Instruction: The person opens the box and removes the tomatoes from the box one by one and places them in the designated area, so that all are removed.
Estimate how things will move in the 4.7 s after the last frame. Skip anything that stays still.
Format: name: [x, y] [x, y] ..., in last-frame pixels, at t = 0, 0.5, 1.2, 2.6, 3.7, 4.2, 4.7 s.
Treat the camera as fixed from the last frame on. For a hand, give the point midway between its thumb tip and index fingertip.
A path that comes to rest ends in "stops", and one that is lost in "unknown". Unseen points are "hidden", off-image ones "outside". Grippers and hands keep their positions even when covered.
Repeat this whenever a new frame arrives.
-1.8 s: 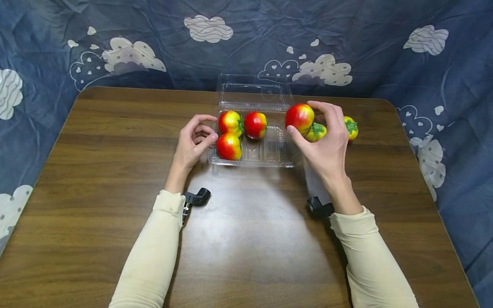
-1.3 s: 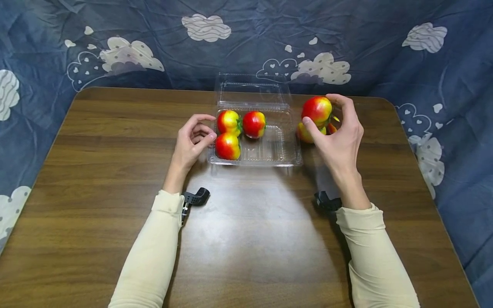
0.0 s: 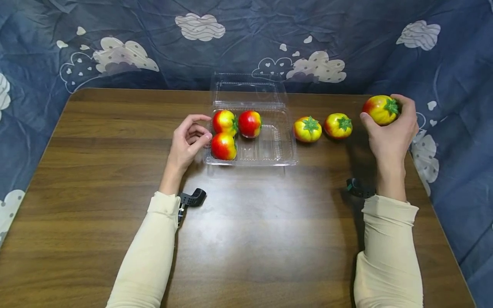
red and yellow tomato: [381, 110] [382, 118] [370, 127] stops
right hand: [382, 104] [385, 113] [375, 124] [370, 105] [322, 104] [299, 109] [268, 119]

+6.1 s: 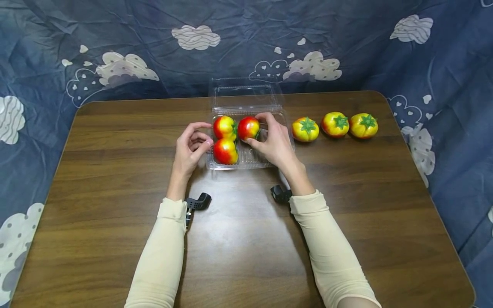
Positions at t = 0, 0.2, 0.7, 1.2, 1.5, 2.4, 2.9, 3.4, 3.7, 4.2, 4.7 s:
red and yellow tomato: [249, 129] [249, 131] [251, 125] [256, 126] [259, 127] [307, 137] [329, 141] [324, 151] [323, 154] [319, 159] [316, 164]
right hand: [259, 130] [258, 130] [257, 124] [258, 124] [262, 124] [308, 131] [326, 136] [323, 146] [322, 151] [319, 155] [325, 150]

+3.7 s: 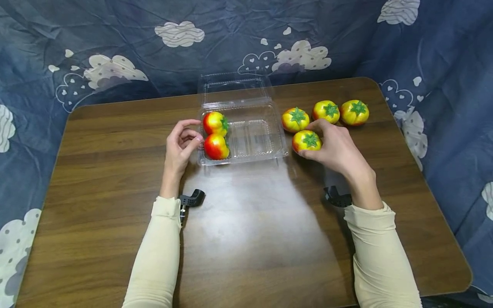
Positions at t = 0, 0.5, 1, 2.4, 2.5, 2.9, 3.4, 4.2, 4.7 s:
red and yellow tomato: [307, 143] [304, 148] [300, 152] stops
right hand: [312, 141] [310, 146] [314, 140] [283, 120] [277, 120] [248, 119] [234, 130] [224, 141] [225, 143]

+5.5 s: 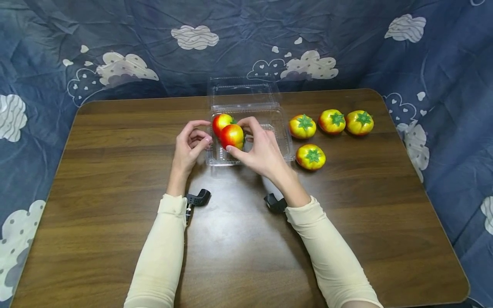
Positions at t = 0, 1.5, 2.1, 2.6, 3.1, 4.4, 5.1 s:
red and yellow tomato: [232, 137] [317, 124] [351, 131] [345, 141] [340, 146] stops
right hand: [240, 138] [316, 122] [350, 128] [345, 138] [344, 141] [350, 123] [313, 121]

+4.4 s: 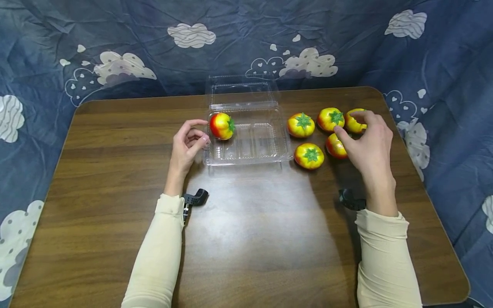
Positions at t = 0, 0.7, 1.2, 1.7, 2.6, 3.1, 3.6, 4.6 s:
right hand: [349, 121] [311, 120] [280, 109] [254, 106] [232, 126] stops

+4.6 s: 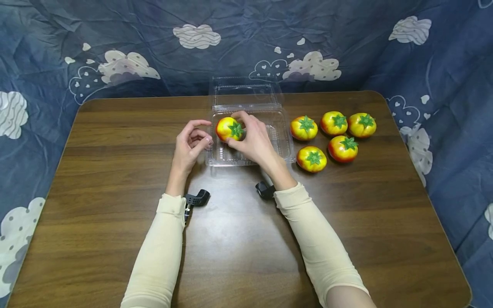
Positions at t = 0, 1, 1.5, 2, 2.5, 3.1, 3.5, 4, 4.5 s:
red and yellow tomato: [230, 130] [252, 130] [302, 129] [347, 127] [382, 130] [384, 146] [376, 150] [373, 152] hidden
right hand: [236, 129] [259, 128] [308, 126] [352, 122] [388, 124] [391, 141] [384, 146] [385, 141] unknown

